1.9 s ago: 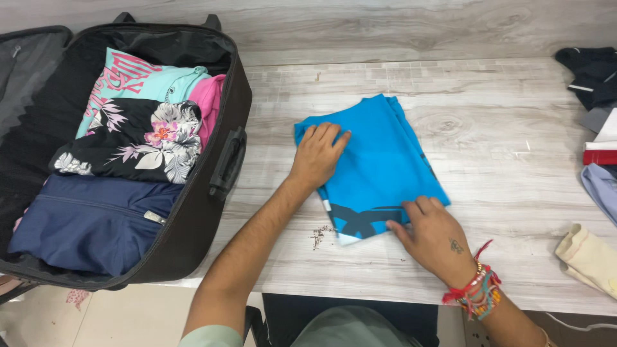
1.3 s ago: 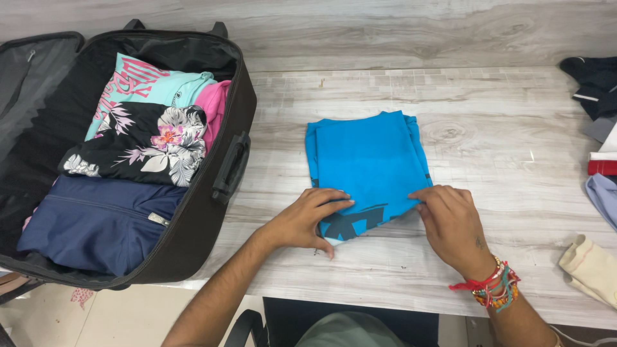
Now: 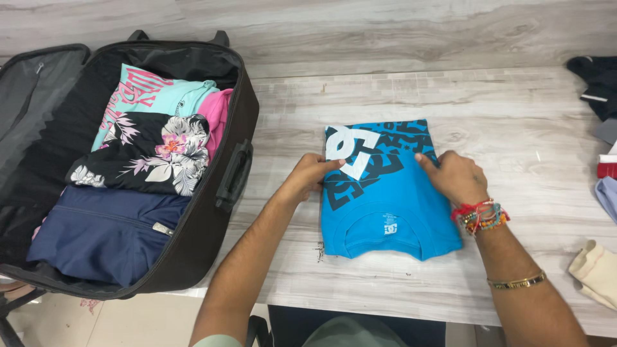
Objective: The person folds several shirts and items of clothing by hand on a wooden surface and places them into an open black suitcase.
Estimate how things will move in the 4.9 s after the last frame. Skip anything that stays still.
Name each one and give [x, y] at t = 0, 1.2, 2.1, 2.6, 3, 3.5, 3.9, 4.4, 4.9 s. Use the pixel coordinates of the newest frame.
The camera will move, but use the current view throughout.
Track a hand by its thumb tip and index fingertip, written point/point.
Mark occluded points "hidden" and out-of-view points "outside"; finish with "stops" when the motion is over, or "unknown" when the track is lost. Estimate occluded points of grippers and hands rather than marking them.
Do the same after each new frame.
bright blue printed T-shirt: [386, 188] [382, 189] [324, 116] [185, 124] [181, 124] [163, 113] stops
cream ruffled top: [596, 272] [596, 272] [596, 272] [596, 272] [596, 272] [596, 272] [596, 272] outside [442, 181]
left hand: [340, 161]/[334, 168] [339, 183]/[331, 169] [212, 161]/[193, 122] [197, 161]/[167, 163] [236, 152]/[217, 158] [427, 193]/[417, 157] [527, 240]/[530, 203] outside [367, 174]/[380, 164]
right hand: [416, 159]/[441, 171] [426, 179]/[429, 179] [314, 95]/[292, 75] [151, 112]/[129, 83] [183, 149]/[172, 124] [404, 144]/[412, 131] [562, 214]/[574, 200] outside [563, 253]/[578, 243]

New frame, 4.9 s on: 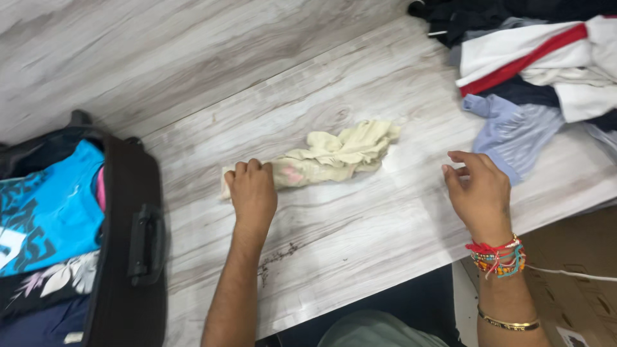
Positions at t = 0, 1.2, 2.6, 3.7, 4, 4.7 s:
cream ruffled top: [323, 157] [266, 181] [290, 214] [256, 188] [286, 178] [277, 186]
left hand: [269, 181]/[275, 166] [339, 218]/[310, 180] [284, 198]/[285, 212] [248, 228]/[235, 211] [258, 196]/[223, 177] [279, 244]/[258, 215]
right hand: [443, 168]/[450, 154] [331, 167]/[331, 148] [357, 139]/[333, 131] [287, 172]/[276, 148] [353, 178]/[350, 149] [343, 206]/[334, 178]

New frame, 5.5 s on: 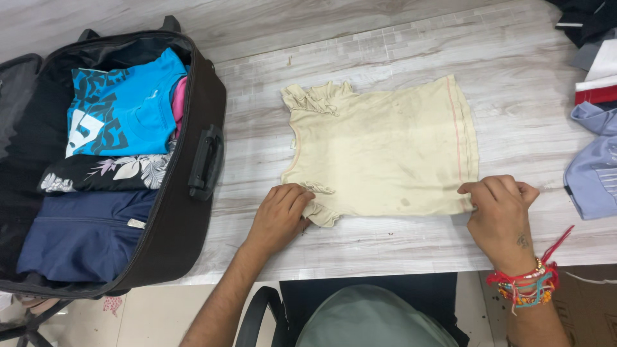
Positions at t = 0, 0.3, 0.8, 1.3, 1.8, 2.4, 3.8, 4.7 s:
cream ruffled top: [381, 154] [380, 156] [380, 170] [376, 151] [373, 152] [360, 169] [362, 156] [362, 123]
left hand: [308, 218]/[309, 197] [303, 223]/[304, 202] [279, 227]/[294, 216] [290, 124]/[293, 122] [336, 142]/[319, 112] [322, 164]/[303, 174] [320, 134]/[327, 126] [328, 155]/[320, 141]
right hand: [481, 206]/[460, 195] [470, 227]/[453, 210] [456, 242]/[456, 232] [454, 115]/[463, 102] [413, 116]/[425, 90] [384, 132]/[401, 131] [382, 123]/[368, 135] [394, 152]/[391, 150]

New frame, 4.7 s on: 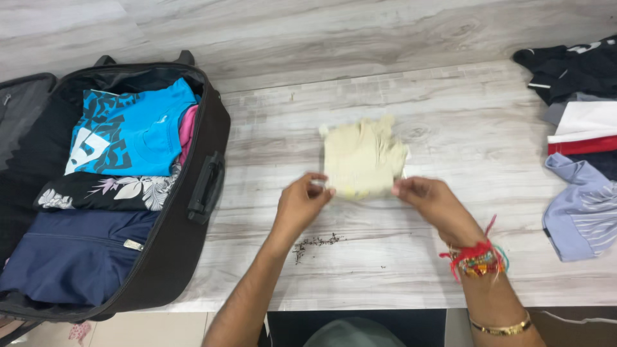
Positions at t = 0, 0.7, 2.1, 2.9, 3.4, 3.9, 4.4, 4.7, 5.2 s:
cream ruffled top: [362, 159] [362, 170] [141, 68] [163, 153] [155, 156] stops
white T-shirt with red panels: [584, 128] [584, 128] [584, 128] [584, 128] [584, 128] [584, 128] outside outside [390, 141]
left hand: [331, 187]/[324, 173] [325, 202]/[326, 193] [36, 75]/[46, 71] [184, 188]/[184, 184] [407, 186]/[412, 177] [544, 235]/[552, 229] outside outside/[612, 132] [280, 43]/[280, 29]
right hand: [393, 188]/[390, 186] [386, 194]/[382, 183] [107, 73]/[123, 62] [186, 194]/[178, 175] [424, 169]/[428, 153] [560, 240]/[596, 229] [548, 222]/[586, 213] [550, 220]/[587, 211] [524, 217]/[554, 207]

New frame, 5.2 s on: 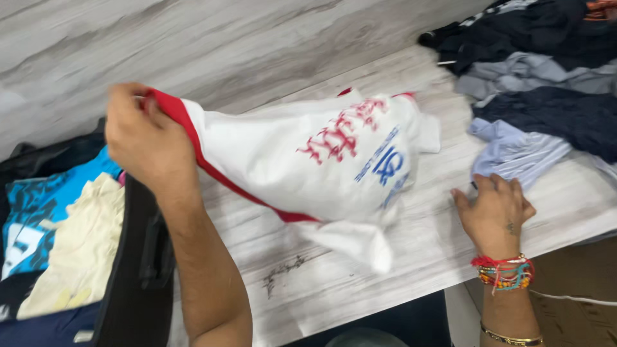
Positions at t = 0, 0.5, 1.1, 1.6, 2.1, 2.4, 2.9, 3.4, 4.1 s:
white T-shirt with red panels: [308, 164] [245, 238] [295, 202] [333, 171] [256, 213] [257, 206] [262, 198] [291, 181] [294, 180]
left hand: [160, 106]/[154, 94] [327, 281]/[298, 242] [333, 249]/[312, 204] [324, 154]/[316, 148] [252, 205]/[228, 178] [229, 199]/[209, 177] [286, 154]/[280, 142] [311, 144]/[293, 121] [300, 144]/[292, 139]
right hand: [453, 193]/[474, 176] [335, 222]/[328, 196] [392, 190]/[398, 165] [342, 263]/[355, 258] [290, 199]/[286, 173] [380, 174]/[386, 164] [367, 200]/[373, 190] [402, 228]/[400, 221] [399, 240]/[396, 211]

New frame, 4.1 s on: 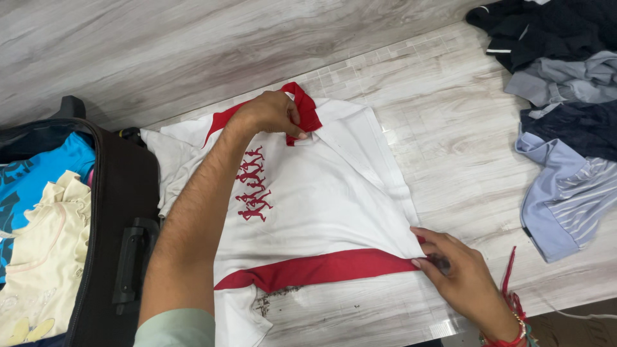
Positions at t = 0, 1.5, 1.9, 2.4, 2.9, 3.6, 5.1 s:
white T-shirt with red panels: [289, 198] [321, 189] [318, 189] [317, 178] [330, 194] [308, 197] [297, 208]
left hand: [303, 132]/[293, 124] [369, 98]/[370, 80] [374, 82]/[404, 76] [367, 52]/[379, 41] [393, 79]/[410, 52] [271, 261]/[253, 217] outside
right hand: [413, 261]/[413, 226] [437, 278]/[450, 241] [453, 290]/[454, 258] [448, 294]/[448, 264] [482, 276]/[495, 253] [403, 217]/[409, 179] [481, 275]/[491, 227]

